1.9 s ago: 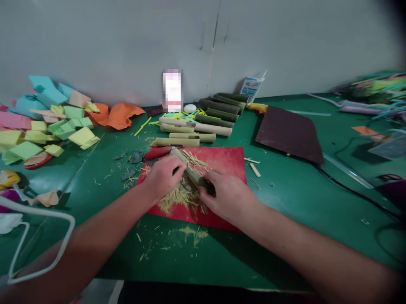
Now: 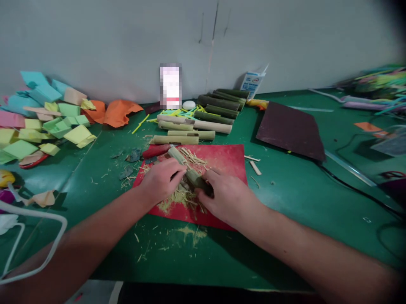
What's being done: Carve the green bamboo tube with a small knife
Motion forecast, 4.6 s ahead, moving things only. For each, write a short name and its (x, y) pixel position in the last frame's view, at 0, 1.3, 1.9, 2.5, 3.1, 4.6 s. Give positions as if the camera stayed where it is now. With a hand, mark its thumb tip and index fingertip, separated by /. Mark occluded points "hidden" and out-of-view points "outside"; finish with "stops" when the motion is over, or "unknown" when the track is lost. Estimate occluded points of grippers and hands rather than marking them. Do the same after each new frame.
small dark folded sandpaper piece: (176, 175) (180, 183) (186, 191) (169, 166) (176, 167) (189, 171)
left hand: (189, 177)/(192, 178) (189, 180)/(192, 177) (193, 182)/(193, 184) (175, 152)/(177, 162) (183, 169)/(186, 164) (193, 182)/(194, 185)

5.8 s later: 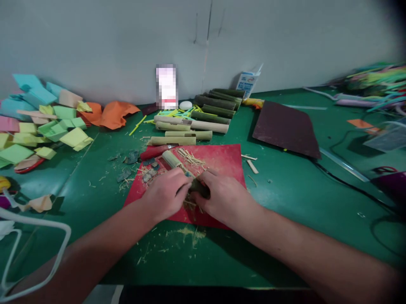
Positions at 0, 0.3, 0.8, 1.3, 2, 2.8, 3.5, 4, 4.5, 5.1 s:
small dark folded sandpaper piece: (181, 187) (174, 177) (166, 167) (169, 166) (167, 164) (170, 172) (167, 162) (170, 168) (175, 176) (161, 155)
left hand: (187, 181)/(190, 182) (182, 173)/(186, 170) (176, 164)/(179, 162) (182, 166)/(183, 166) (177, 160)/(180, 159) (177, 164)/(183, 161) (180, 165)/(184, 162) (182, 166)/(185, 163) (182, 168)/(186, 165) (174, 160)/(178, 157)
right hand: (198, 192)/(202, 188) (199, 186)/(204, 188) (200, 182)/(202, 183) (200, 184)/(204, 186) (199, 183)/(203, 187) (199, 184)/(204, 187) (201, 183)/(204, 187) (200, 184)/(204, 187) (200, 184)/(204, 188) (202, 187)/(207, 188)

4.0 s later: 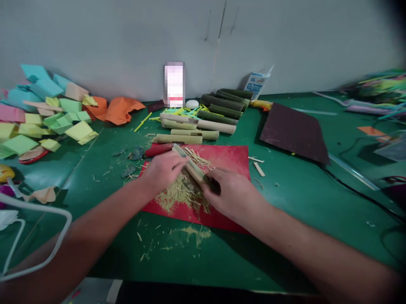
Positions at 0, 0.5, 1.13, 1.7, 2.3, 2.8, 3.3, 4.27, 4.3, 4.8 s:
small dark folded sandpaper piece: (176, 166) (180, 174) (167, 153) (175, 161) (172, 158) (177, 166) (182, 173) (156, 152) (156, 152) (157, 159)
left hand: (187, 165)/(191, 162) (188, 167)/(192, 164) (180, 158)/(184, 156) (186, 163)/(190, 159) (186, 163)/(189, 162) (187, 164)/(191, 163) (187, 166)/(192, 164) (164, 149)/(175, 145) (164, 149)/(175, 146) (167, 147)/(173, 153)
right hand: (206, 184)/(210, 187) (206, 184)/(210, 188) (207, 187)/(212, 188) (208, 183)/(214, 183) (209, 183)/(213, 183) (208, 184)/(213, 183) (209, 183)/(213, 183) (209, 179)/(210, 172) stops

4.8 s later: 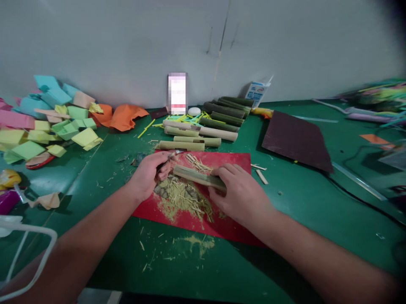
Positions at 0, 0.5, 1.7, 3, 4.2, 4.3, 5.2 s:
green bamboo tube: (199, 178) (205, 182) (205, 180) (210, 181) (200, 179) stops
small dark folded sandpaper piece: (161, 166) (191, 179) (202, 192) (198, 188) (169, 168) (170, 169) (181, 169)
left hand: (171, 155)/(177, 160) (190, 179)/(195, 176) (197, 195)/(206, 195) (202, 195)/(207, 179) (178, 166)/(181, 163) (180, 168)/(183, 165) (187, 172)/(192, 170)
right hand: (212, 186)/(212, 179) (207, 189)/(206, 178) (211, 197)/(206, 190) (214, 190)/(217, 197) (210, 186)/(213, 181) (212, 185)/(213, 182) (209, 191)/(213, 191)

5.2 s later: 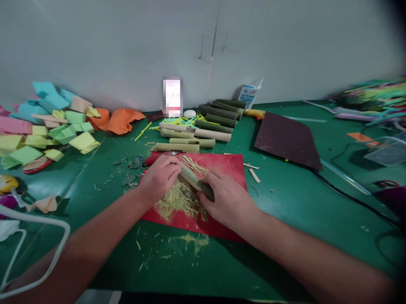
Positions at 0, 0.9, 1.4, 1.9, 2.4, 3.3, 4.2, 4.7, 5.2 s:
small dark folded sandpaper piece: (176, 170) hidden hidden hidden (174, 173) (179, 181) (176, 175) (188, 191) (184, 191)
left hand: (181, 172)/(186, 171) (183, 171)/(185, 174) (184, 175)/(187, 179) (188, 178)/(191, 180) (187, 176)/(190, 177) (190, 181)/(195, 174) (189, 176)/(190, 178) (193, 183)/(193, 186) (192, 183)/(192, 185)

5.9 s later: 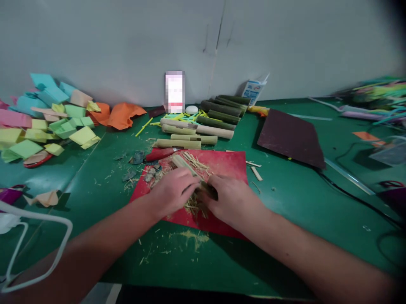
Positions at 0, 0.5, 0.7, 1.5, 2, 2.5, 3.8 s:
small dark folded sandpaper piece: (187, 188) (177, 173) (173, 167) (174, 172) (185, 192) (180, 182) (168, 164)
left hand: (193, 179)/(195, 178) (190, 173)/(189, 176) (189, 170)/(188, 174) (185, 167)/(184, 172) (190, 177)/(189, 180) (185, 169)/(184, 173) (181, 166)/(182, 169)

